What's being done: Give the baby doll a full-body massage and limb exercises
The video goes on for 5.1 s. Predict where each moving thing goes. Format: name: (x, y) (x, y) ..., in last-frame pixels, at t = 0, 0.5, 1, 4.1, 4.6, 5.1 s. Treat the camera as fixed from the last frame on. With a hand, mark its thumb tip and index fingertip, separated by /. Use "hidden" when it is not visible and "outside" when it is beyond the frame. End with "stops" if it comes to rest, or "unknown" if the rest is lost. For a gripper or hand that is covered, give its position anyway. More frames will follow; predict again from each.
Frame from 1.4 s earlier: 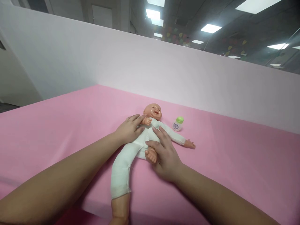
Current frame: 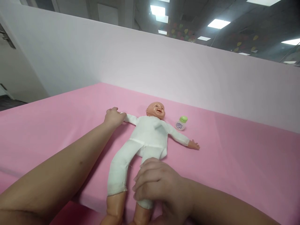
baby doll with white cloth body: (150, 134) (150, 135) (150, 134) (151, 129) (151, 129) (149, 127)
left hand: (124, 115)/(117, 108) (130, 116)/(125, 109) unknown
right hand: outside/(136, 204) (164, 136)/(171, 144) (160, 134)/(160, 137) (164, 132)/(163, 132) (166, 135)/(165, 137) (148, 148)/(154, 127)

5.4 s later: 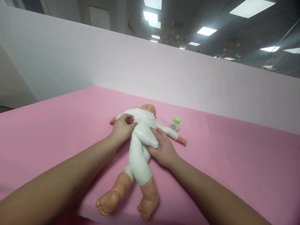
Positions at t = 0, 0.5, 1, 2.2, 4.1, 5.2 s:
baby doll with white cloth body: (145, 128) (150, 128) (148, 129) (147, 131) (148, 143) (148, 143)
left hand: (138, 123)/(135, 119) (149, 142)/(150, 124) (144, 142)/(149, 124) (146, 141)/(148, 140) unknown
right hand: (148, 146)/(151, 128) (153, 143)/(154, 127) (151, 149)/(154, 126) (153, 147)/(149, 143) (153, 146)/(147, 144) (153, 143)/(153, 130)

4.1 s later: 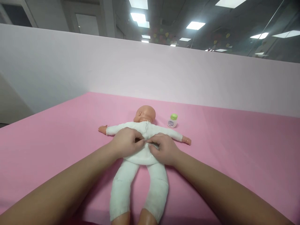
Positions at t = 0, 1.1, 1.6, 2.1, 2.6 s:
right hand: (151, 145)/(145, 144) (151, 142)/(150, 129) (151, 140)/(152, 125) (149, 140)/(151, 127) (149, 137)/(152, 123)

